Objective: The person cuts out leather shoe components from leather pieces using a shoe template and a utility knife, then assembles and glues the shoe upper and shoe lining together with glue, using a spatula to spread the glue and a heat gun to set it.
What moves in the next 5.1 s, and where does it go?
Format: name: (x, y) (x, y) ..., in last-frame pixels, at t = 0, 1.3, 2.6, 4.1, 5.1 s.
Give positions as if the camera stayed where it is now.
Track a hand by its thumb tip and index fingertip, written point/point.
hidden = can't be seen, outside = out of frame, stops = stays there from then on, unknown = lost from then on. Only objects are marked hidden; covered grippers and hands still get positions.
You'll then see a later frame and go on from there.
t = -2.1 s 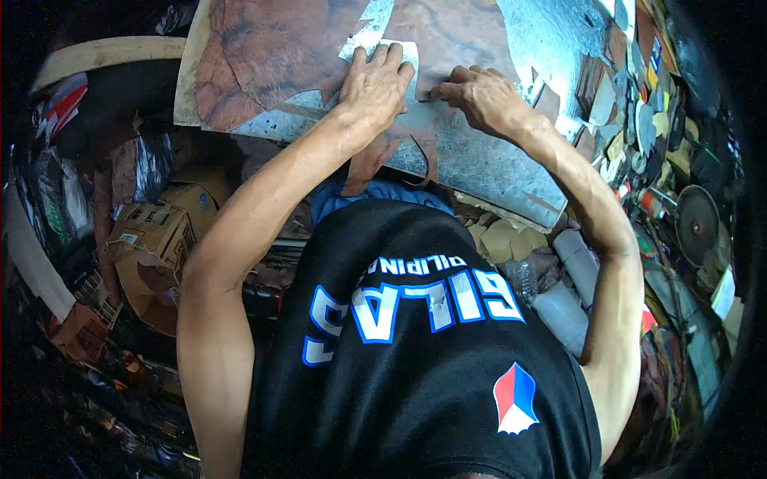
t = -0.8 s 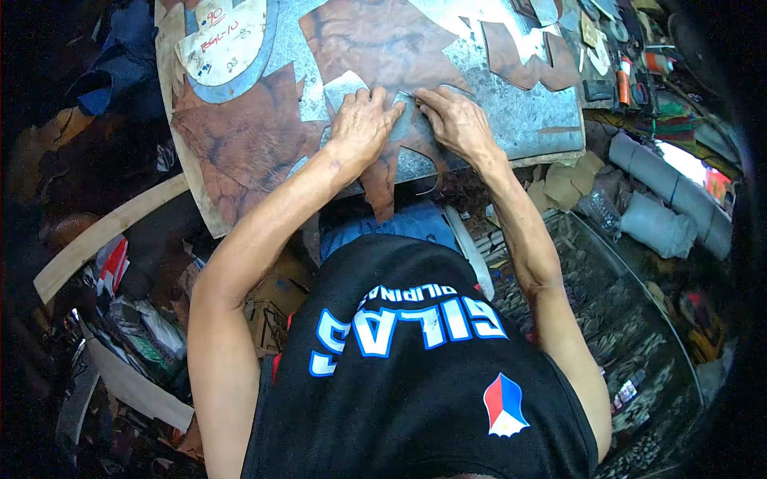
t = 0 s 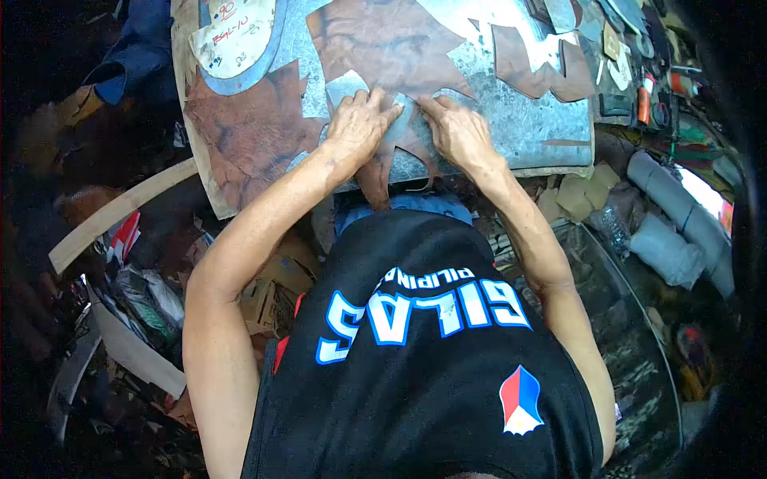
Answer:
utility knife: (418, 103) (399, 145) (477, 116) (482, 97) (493, 120)
gray curved shoe template: (372, 104) (375, 102) (432, 76) (399, 144) (439, 74)
jagged brown leather piece with a rounded edge: (386, 50) (386, 50) (383, 46) (408, 51) (382, 53)
forked brown leather scrap: (383, 164) (383, 164) (387, 151) (442, 174) (430, 156)
left hand: (375, 123)/(399, 107) (385, 117)/(395, 106) (321, 54)/(329, 48) (390, 96)/(384, 87) (418, 168)/(421, 147)
right hand: (437, 119)/(423, 103) (397, 150)/(407, 140) (464, 102)/(470, 88) (467, 101)/(466, 107) (491, 133)/(491, 110)

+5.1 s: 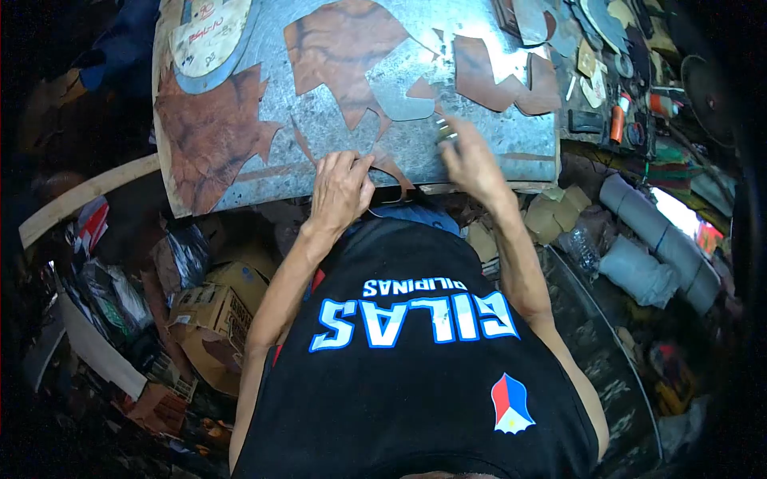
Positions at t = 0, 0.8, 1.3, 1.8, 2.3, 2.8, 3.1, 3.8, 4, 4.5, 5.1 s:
utility knife: (446, 129) (431, 156) (423, 100) (429, 114) (432, 110) (394, 144) (371, 198) (410, 229) (398, 205) (410, 88) (415, 60)
gray curved shoe template: (398, 81) (398, 81) (398, 81) (408, 83) (413, 85) (375, 141) (366, 173) (361, 164) (348, 162) (363, 132) (342, 104)
jagged brown leather piece with a rounded edge: (342, 54) (342, 54) (342, 54) (344, 55) (351, 50) (343, 82) (354, 83) (351, 69) (368, 68) stops
forked brown leather scrap: (381, 165) (355, 178) hidden hidden hidden hidden hidden hidden hidden hidden hidden
left hand: (365, 176)/(369, 154) (381, 141)/(371, 104) (301, 144)/(294, 125) (324, 72)/(300, 54) (311, 66)/(303, 52) (291, 93)/(288, 73) (297, 83)/(297, 64) (330, 102)/(348, 120) (323, 125)/(335, 119) (340, 149)/(340, 159) (334, 138)/(310, 112)
right hand: (443, 142)/(445, 119) (426, 164)/(421, 144) (412, 118)/(423, 86) (419, 126)/(431, 100) (422, 124)/(435, 102) (375, 163)/(395, 112) (363, 214)/(372, 160) (402, 200)/(397, 183) (390, 192)/(383, 173) (396, 96)/(396, 86) (412, 68)/(410, 53)

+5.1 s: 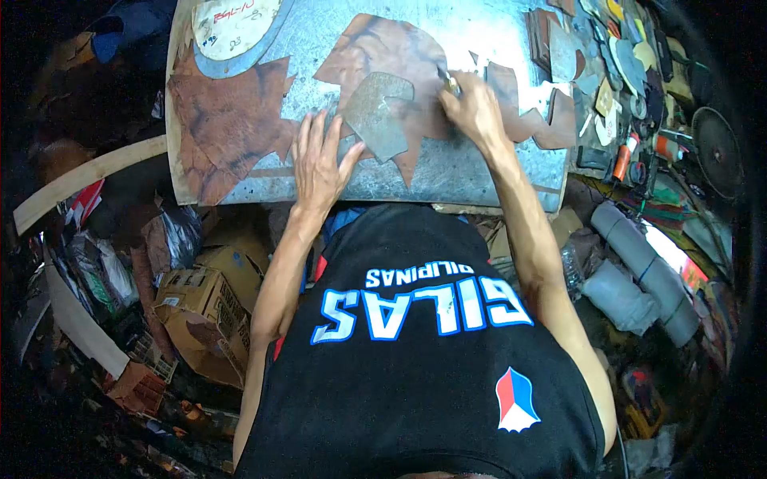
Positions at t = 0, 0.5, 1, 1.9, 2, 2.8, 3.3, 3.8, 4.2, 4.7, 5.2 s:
utility knife: (451, 83) (464, 128) (440, 125) (508, 114) (505, 100) (570, 108) (581, 122) (581, 127) (416, 181) (423, 185) (425, 189)
left hand: (359, 148)/(337, 118) (348, 154)/(330, 121) (367, 168)/(351, 129) stops
right hand: (446, 90)/(446, 74) (440, 137)/(447, 120) (432, 130)/(434, 108) (490, 114)/(520, 95) (482, 104)/(517, 87) (549, 104)/(572, 103) (565, 116)/(574, 117) (565, 117)/(576, 114) (414, 187)/(405, 158) (419, 190)/(412, 160) (422, 190)/(415, 162)

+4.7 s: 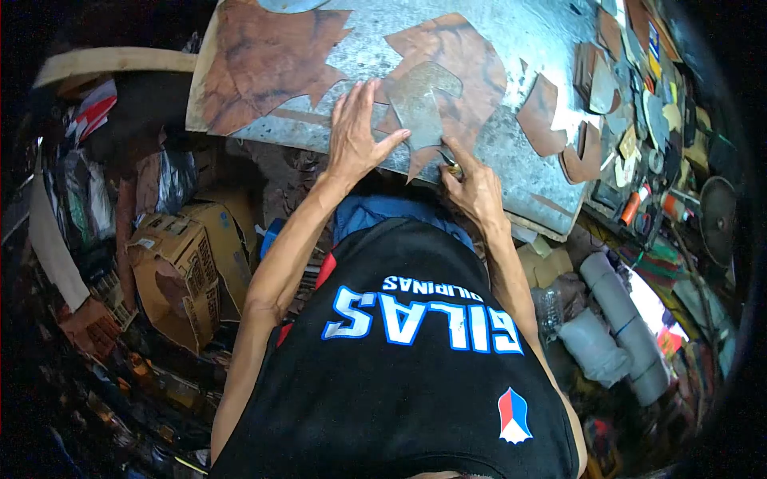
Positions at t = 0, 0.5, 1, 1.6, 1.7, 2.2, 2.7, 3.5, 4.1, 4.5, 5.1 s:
utility knife: (452, 168) (453, 173) (452, 170) (450, 166) (451, 166) (451, 165) (452, 178) (395, 110) (405, 136) (416, 159) (417, 174)
gray curved shoe template: (418, 102) (418, 102) (418, 102) (418, 102) (418, 102) (418, 102) (430, 96) (418, 107) (410, 115) (447, 77) (441, 85)
left hand: (406, 133)/(371, 78) (406, 138)/(390, 88) unknown
right hand: (446, 172)/(446, 140) (449, 173)/(449, 143) (447, 173)/(449, 144) (446, 172)/(447, 141) (446, 173)/(446, 143) (445, 168)/(446, 139) (460, 189)/(458, 166) (397, 121)/(392, 96) (418, 157)/(413, 135) (418, 162)/(415, 147) (421, 185)/(422, 168)

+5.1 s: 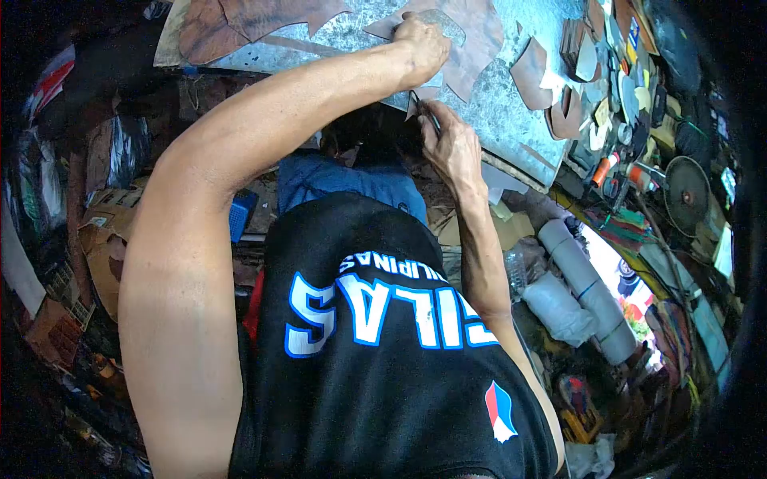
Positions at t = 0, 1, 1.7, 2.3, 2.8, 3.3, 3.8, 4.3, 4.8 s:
utility knife: (422, 109) (453, 85) (460, 110) (402, 147) (451, 166) (494, 75) (411, 23) (403, 24) (418, 13)
gray curved shoe template: (441, 32) (435, 35) (434, 39) (434, 38) (434, 34) (435, 32) (429, 40) (427, 42) (431, 33)
left hand: (418, 62)/(437, 45) (409, 70)/(423, 46) (413, 77)/(422, 51) (418, 65)/(422, 51) (419, 65)/(423, 52) (416, 70)/(420, 51) (422, 68)/(420, 52) (419, 68)/(418, 53) (413, 69)/(419, 50)
right hand: (426, 119)/(426, 104) (474, 88)/(458, 79) (478, 129)/(461, 110) (395, 163)/(377, 137) (445, 180)/(451, 159) (495, 80)/(492, 61) (423, 22)/(415, 16) (420, 20)/(409, 15) (433, 8)/(422, 5)

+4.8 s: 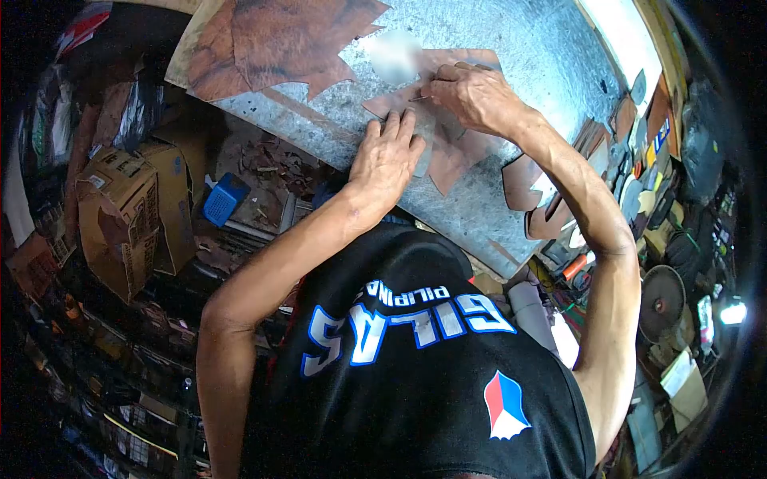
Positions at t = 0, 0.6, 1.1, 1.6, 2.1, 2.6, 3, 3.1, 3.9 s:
utility knife: (423, 98) (448, 93) (456, 94) (461, 100) (467, 105) (466, 102) (463, 103) (463, 103) (465, 112)
left hand: (399, 158)/(411, 138) (405, 155)/(411, 136) (402, 156)/(410, 137) (395, 159)/(413, 136) (407, 151)/(431, 127) stops
right hand: (440, 97)/(430, 89) (463, 94)/(453, 85) (469, 99)/(461, 90) (476, 110)/(469, 104) (476, 117)/(466, 99) (479, 114)/(470, 101) (476, 114)/(467, 99) (475, 113)/(467, 98) (476, 123)/(472, 108)

